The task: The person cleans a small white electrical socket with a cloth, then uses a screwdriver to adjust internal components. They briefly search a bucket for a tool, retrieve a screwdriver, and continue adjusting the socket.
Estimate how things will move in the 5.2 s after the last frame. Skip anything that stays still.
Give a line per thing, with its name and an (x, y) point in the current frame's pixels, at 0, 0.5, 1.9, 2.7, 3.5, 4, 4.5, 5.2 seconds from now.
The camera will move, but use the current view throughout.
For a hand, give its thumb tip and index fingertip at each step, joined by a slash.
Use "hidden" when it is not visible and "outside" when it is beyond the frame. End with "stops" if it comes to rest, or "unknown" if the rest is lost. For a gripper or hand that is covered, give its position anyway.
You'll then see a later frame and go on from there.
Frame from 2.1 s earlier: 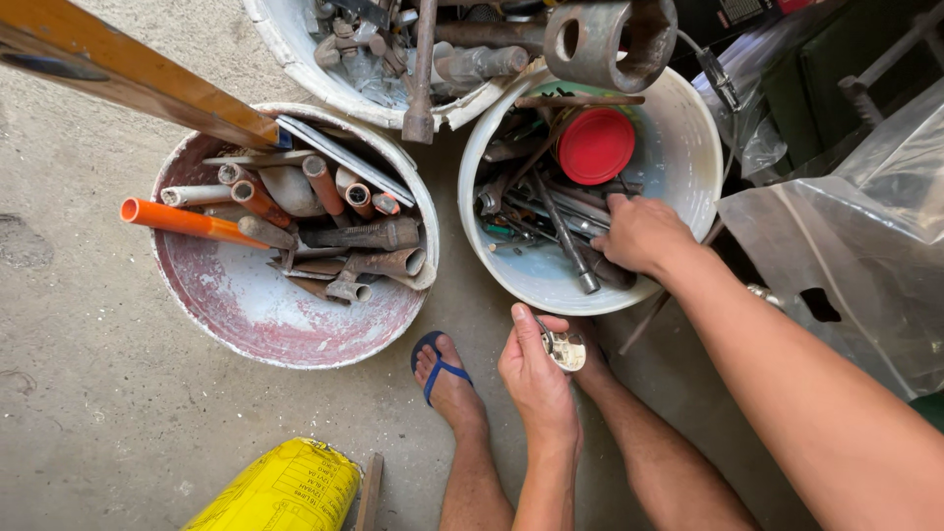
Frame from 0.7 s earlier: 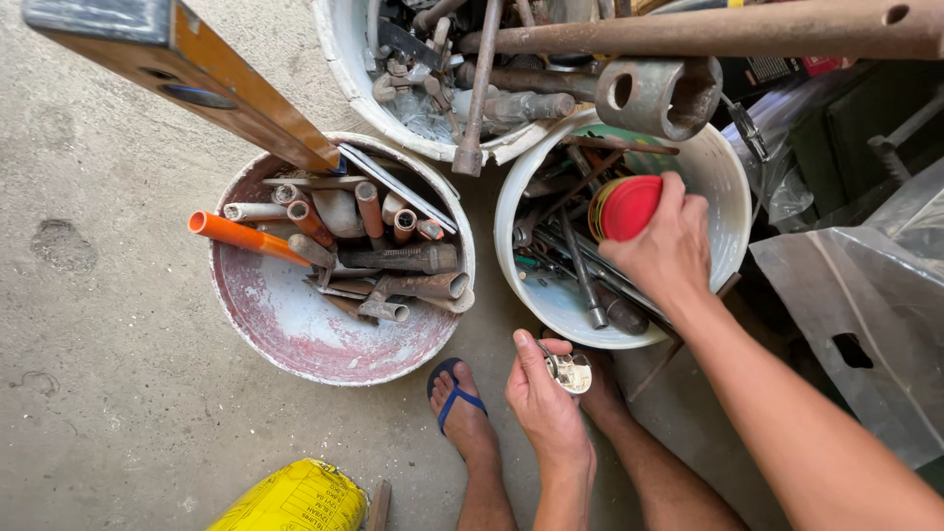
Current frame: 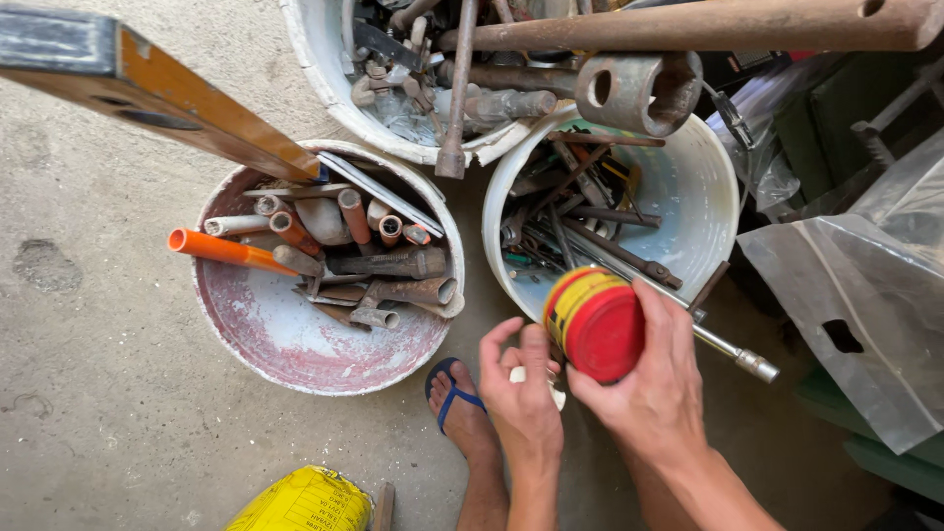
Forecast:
small white electrical socket: (540, 388) (539, 388) (497, 384) (482, 387) (499, 393) (502, 392) (472, 401) (492, 392)
yellow can with red lid: (596, 323) (603, 366) (484, 306) (453, 316) (470, 322) (471, 319) (423, 328) (453, 312)
long chrome socket wrench: (686, 322) (686, 322) (686, 322) (686, 322) (675, 295) (697, 295) (650, 303) (613, 314)
left hand: (531, 330)/(524, 322) (597, 376)/(568, 352) (454, 339)/(470, 320) (429, 357)/(442, 321) (449, 361)/(463, 331) (449, 360)/(464, 329) (405, 381)/(414, 330) (422, 356)/(473, 331)
right hand: (578, 368)/(644, 281) (594, 411)/(645, 319) (569, 198)/(589, 183) (605, 267)/(613, 251) (631, 357)/(651, 290) (622, 363)/(647, 310) (553, 396)/(571, 334) (555, 343)/(548, 332)

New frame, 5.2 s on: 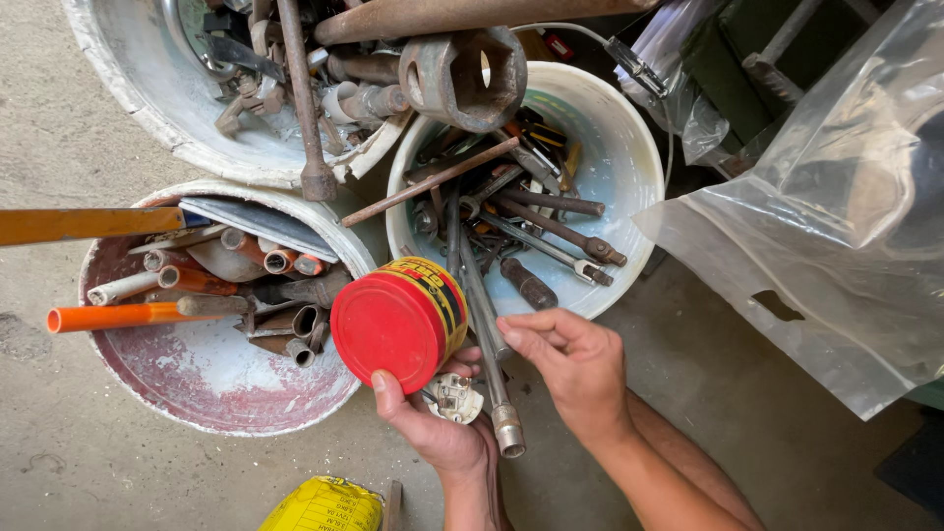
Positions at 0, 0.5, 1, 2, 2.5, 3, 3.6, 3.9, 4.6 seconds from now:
small white electrical socket: (454, 398) (460, 400) (463, 394) (471, 387) (477, 386) (489, 378) (487, 376) (493, 388) (495, 387)
yellow can with red lid: (398, 324) (412, 320) (416, 315) (430, 310) (425, 315) (440, 308) (437, 309) (445, 317) (454, 311)
shorter chrome socket wrench: (546, 248) (546, 248) (471, 270) (436, 244) stops
rusty socket wrench: (561, 232) (561, 232) (465, 253) (456, 218) stops
left hand: (370, 380)/(427, 338) (380, 374)/(426, 330) (387, 366)/(437, 327) (408, 356)/(455, 330) (404, 360)/(447, 324) (417, 357)/(466, 323) (416, 358)/(464, 322) (424, 364)/(466, 322) (429, 361)/(455, 311)
right hand: (510, 334)/(506, 320) (516, 344)/(568, 215) (493, 329)/(505, 280) (538, 231)/(542, 229) (535, 207)/(531, 208) (542, 207)/(519, 194) (534, 214)/(539, 206) (540, 215)/(538, 210) (544, 203)/(547, 202)

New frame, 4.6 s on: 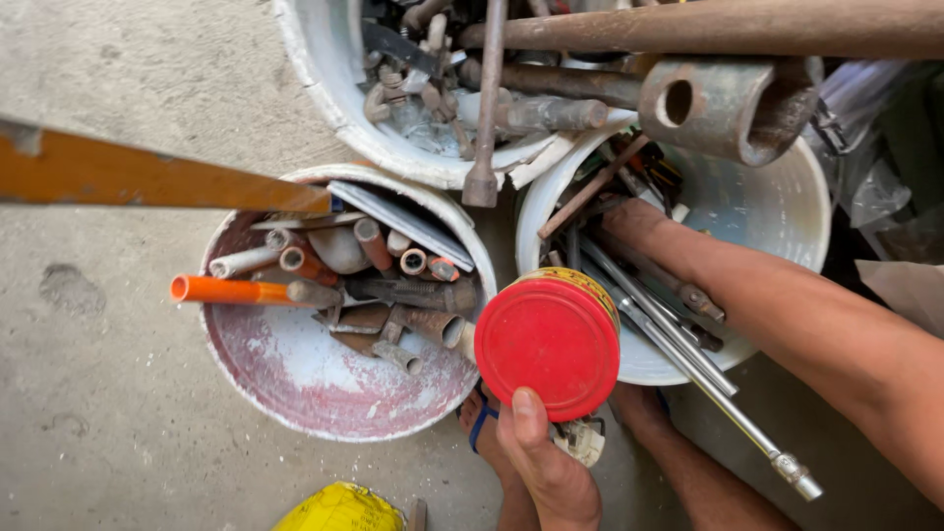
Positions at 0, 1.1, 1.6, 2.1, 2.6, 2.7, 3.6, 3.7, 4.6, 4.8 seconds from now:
small white electrical socket: (580, 440) (576, 427) (574, 426) (574, 422) (591, 419) (593, 418) outside outside outside outside
yellow can with red lid: (547, 344) (545, 329) (542, 326) (542, 318) (577, 317) (580, 317) (578, 515) (610, 518) (630, 251) (630, 251)
orange and black screwdriver: hidden hidden hidden hidden (718, 299) (711, 299) outside outside (803, 430) outside
left hand: (517, 395)/(541, 341) (510, 377)/(554, 343) (508, 384)/(550, 348) (508, 380)/(548, 348) (546, 364)/(566, 331) (549, 364)/(568, 334) outside outside outside outside
right hand: (611, 229)/(613, 228) (614, 223)/(612, 221) (647, 233)/(635, 225) (703, 242)/(706, 224) (740, 341)/(703, 321) (734, 349)/(693, 327) outside outside (808, 466)/(815, 454) outside

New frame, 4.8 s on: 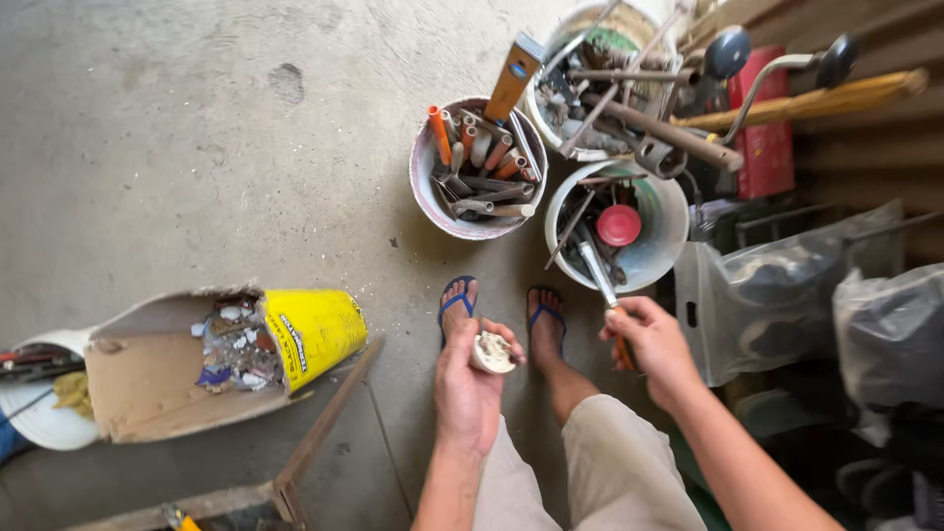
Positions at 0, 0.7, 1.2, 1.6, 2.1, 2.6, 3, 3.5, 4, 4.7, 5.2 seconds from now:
orange and black screwdriver: (614, 313) (306, 528) outside outside outside outside outside outside outside outside outside
left hand: (464, 329)/(489, 333) outside outside outside outside outside outside outside outside outside outside
right hand: (615, 315)/(614, 316) outside outside outside outside outside outside outside outside outside outside

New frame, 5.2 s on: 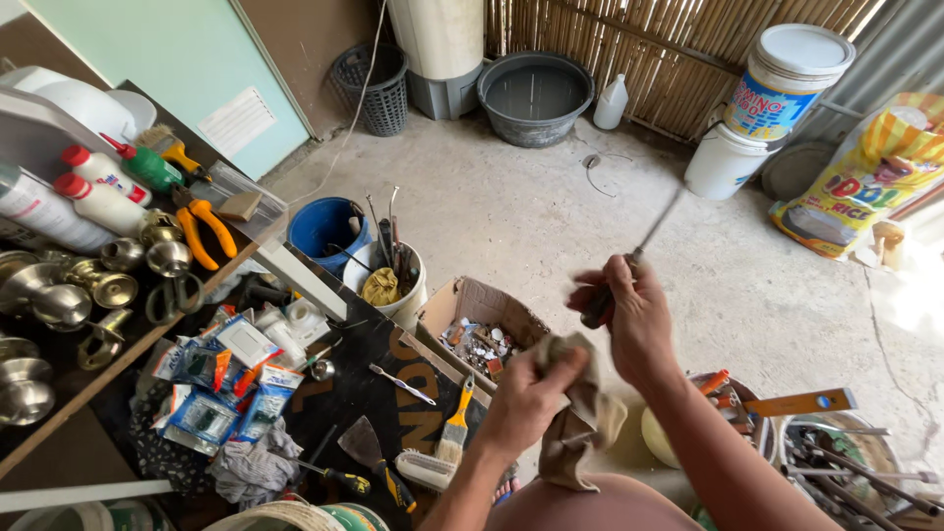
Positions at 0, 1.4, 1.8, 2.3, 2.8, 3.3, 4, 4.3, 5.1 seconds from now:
small white electrical socket: hidden (391, 377) (438, 387) (502, 393) (519, 382) (528, 388) (531, 401) (532, 399) (535, 406)
orange and black screwdriver: (631, 263) (540, 384) (595, 424) (639, 434) (637, 439) (628, 451) (632, 461) (639, 462) (645, 476)
beige cloth: (578, 410) (357, 413) stops
left hand: (561, 343)/(577, 367) (371, 351)/(393, 359) (408, 345)/(436, 363) (482, 339)/(506, 371) (491, 355)/(516, 341) (494, 346)/(512, 338) (503, 355)/(534, 368) (500, 357)/(525, 372) (509, 360)/(535, 375)
right hand: (619, 258)/(594, 270) (554, 415)/(546, 382) (614, 458)/(613, 412) (671, 467)/(659, 416) (671, 461)/(658, 442) (654, 478)/(655, 445) (665, 489)/(659, 453) (675, 498)/(664, 455) (678, 513)/(662, 459)

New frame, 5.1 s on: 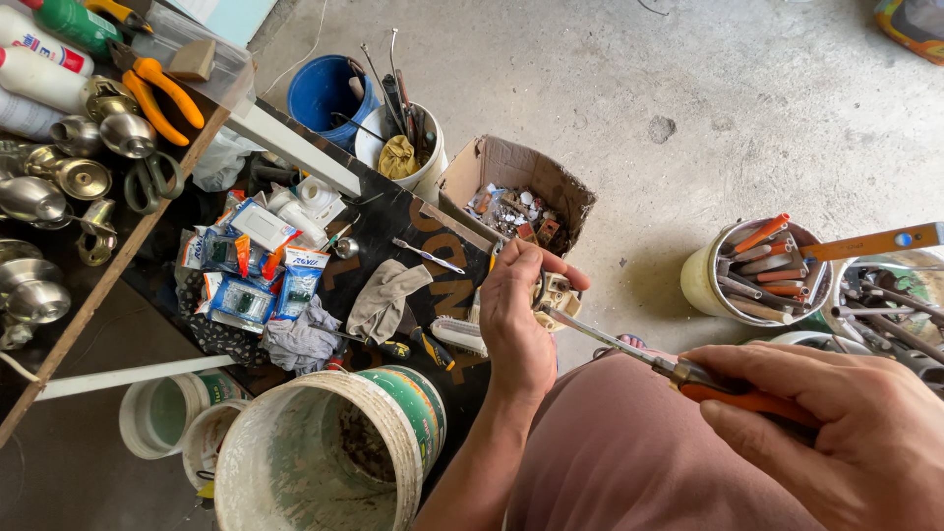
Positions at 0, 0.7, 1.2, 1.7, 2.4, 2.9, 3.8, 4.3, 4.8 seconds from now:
small white electrical socket: (555, 299) (547, 293) (539, 286) (541, 302) (555, 321) (578, 369) (538, 370) (538, 357) (553, 360)
orange and black screwdriver: (681, 370) (667, 366) (658, 381) (661, 391) (678, 419) (721, 461) (662, 426) (710, 453) (722, 446)
left hand: (524, 249)/(555, 265) (509, 246)/(538, 258) (500, 236)/(529, 235) (472, 231)/(513, 254) (505, 249)/(536, 268) (537, 297)/(554, 340) (511, 306)/(520, 338) (512, 309)/(522, 331) (472, 325)/(521, 342)
right hand: (717, 409)/(703, 352) (695, 413)/(681, 342) (686, 427)/(672, 368) (689, 434)/(668, 379) (726, 467)/(688, 395) (790, 501)/(738, 444) (708, 463)/(669, 412) (782, 491)/(720, 422) (771, 493)/(751, 447)

